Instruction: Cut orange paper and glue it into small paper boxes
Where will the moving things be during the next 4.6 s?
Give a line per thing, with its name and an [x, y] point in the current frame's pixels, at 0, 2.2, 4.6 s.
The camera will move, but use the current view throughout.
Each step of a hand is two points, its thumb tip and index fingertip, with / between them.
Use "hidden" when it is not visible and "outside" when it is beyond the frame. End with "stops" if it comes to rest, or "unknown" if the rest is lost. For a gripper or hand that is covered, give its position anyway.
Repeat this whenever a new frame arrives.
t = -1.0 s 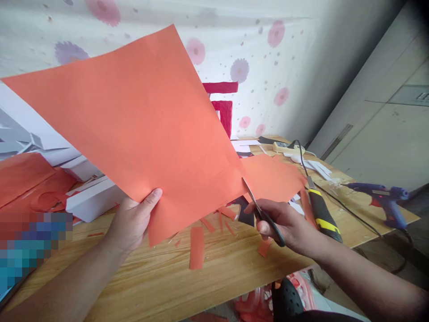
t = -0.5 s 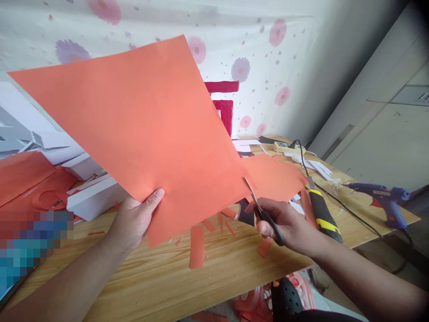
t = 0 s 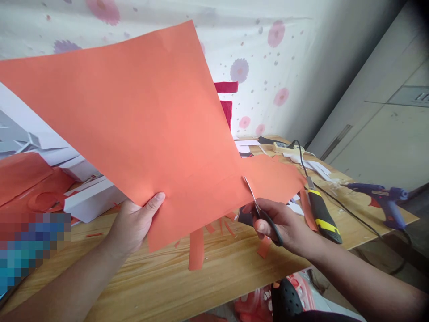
black-handled scissors: [259, 210] [251, 208] [270, 174]
large orange paper sheet: [154, 130] [187, 146] [216, 163]
left hand: [163, 191]/[161, 175] [168, 198]/[173, 189] unknown
right hand: [254, 224]/[247, 220] [241, 216]/[248, 226] [247, 173]/[257, 172]

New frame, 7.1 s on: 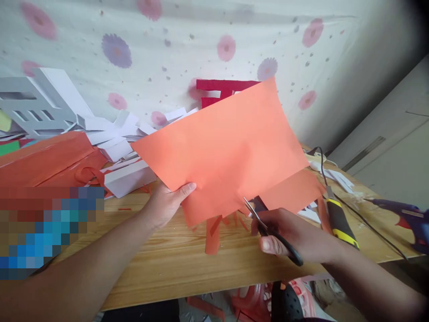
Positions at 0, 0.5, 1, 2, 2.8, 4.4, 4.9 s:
black-handled scissors: [267, 229] [254, 219] [252, 218] [245, 212] [242, 206] hidden [246, 207]
large orange paper sheet: [228, 150] [235, 156] [238, 165] [218, 180] [213, 192] [210, 207] [207, 202]
left hand: [194, 183]/[195, 174] [196, 188]/[199, 179] [198, 193]/[203, 183] [201, 200]/[207, 188] [205, 205]/[212, 189] [204, 212]/[205, 210] [205, 210]/[210, 207]
right hand: [258, 248]/[265, 243] [244, 234]/[233, 229] [244, 234]/[231, 229] [237, 228]/[228, 224] [236, 218]/[232, 218] unknown

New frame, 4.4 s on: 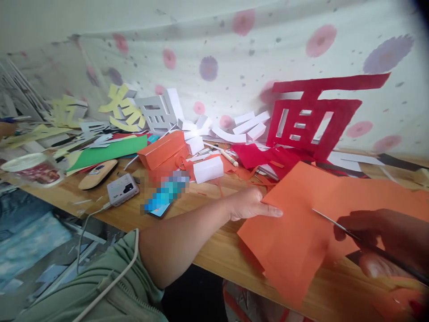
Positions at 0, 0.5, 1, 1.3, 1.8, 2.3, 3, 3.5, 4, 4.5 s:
black-handled scissors: hidden [340, 229] [334, 231] [324, 224] [310, 222] [413, 200] [369, 218] [350, 198] [306, 202] [307, 213]
large orange paper sheet: [305, 215] [299, 208] [306, 208] [309, 202] [312, 197] [311, 224] stops
small orange paper piece: hidden hidden hidden hidden hidden [278, 206] [294, 201] [258, 158] [247, 160] [262, 169]
left hand: [286, 216]/[281, 215] [289, 215]/[288, 214] [288, 222]/[290, 217] [289, 223]/[293, 219] [285, 231]/[293, 222] [274, 188]/[272, 185] [279, 184]/[277, 183] [268, 174]/[261, 175] [263, 177]/[256, 168] [268, 188]/[269, 169]

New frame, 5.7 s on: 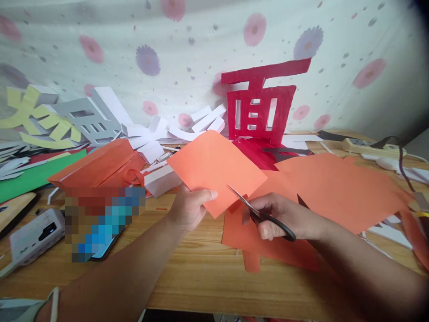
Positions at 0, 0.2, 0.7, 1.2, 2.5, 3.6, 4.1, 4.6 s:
black-handled scissors: [259, 214] [257, 213] [256, 213] [255, 212] [256, 213] [250, 211] stops
small orange paper piece: [216, 171] [215, 170] [220, 170] [225, 169] [229, 169] [232, 175] [232, 178] [232, 181]
left hand: [217, 190]/[216, 162] [217, 190]/[215, 163] [217, 179]/[215, 162] [223, 184]/[222, 166] [216, 173]/[219, 168] [228, 184]/[230, 186] unknown
right hand: [257, 237]/[252, 229] [254, 235]/[254, 231] [248, 236]/[251, 228] [245, 234]/[248, 226] [250, 233]/[257, 234] [236, 221]/[229, 222] [234, 224]/[233, 223] [237, 226]/[233, 222]

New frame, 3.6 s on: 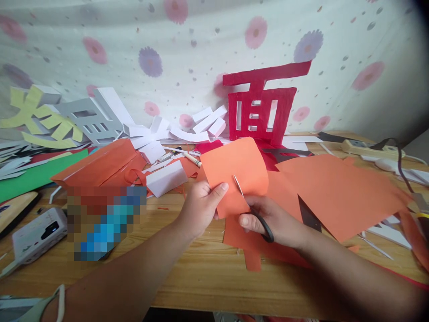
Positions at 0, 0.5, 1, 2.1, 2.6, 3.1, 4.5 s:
small orange paper piece: [233, 175] [234, 178] [234, 181] [232, 192] [234, 195] [235, 201] [221, 209]
right hand: [238, 220]/[231, 221] [237, 223]/[235, 222] [239, 224]/[235, 221] [233, 236]/[230, 223] [236, 225]/[235, 225] [236, 226]/[232, 222] [244, 226]/[243, 226]

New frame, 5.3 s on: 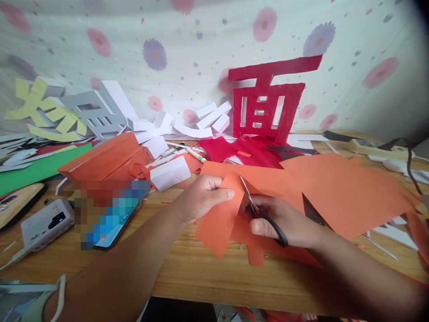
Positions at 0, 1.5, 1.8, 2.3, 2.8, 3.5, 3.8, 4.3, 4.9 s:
black-handled scissors: [257, 210] [255, 202] [255, 200] [257, 201] [258, 201] [276, 173] [269, 178] [279, 170] [286, 162]
small orange paper piece: [221, 213] [212, 179] [210, 182] [210, 182] [210, 180] [214, 169] [234, 184] [237, 177] [222, 159]
left hand: [235, 193]/[226, 203] [229, 178]/[229, 198] [231, 181]/[231, 200] [232, 182]/[230, 201] [231, 183]/[230, 202] [230, 177]/[225, 184] [242, 201]/[241, 194] [226, 211]/[227, 200] [215, 165]/[209, 170]
right hand: [249, 227]/[249, 225] [239, 216]/[242, 211] [238, 212]/[241, 207] [242, 212]/[244, 209] [240, 207]/[248, 212] [253, 181]/[257, 182] [250, 187]/[256, 180] [264, 182]/[270, 175] [263, 172]/[270, 165]

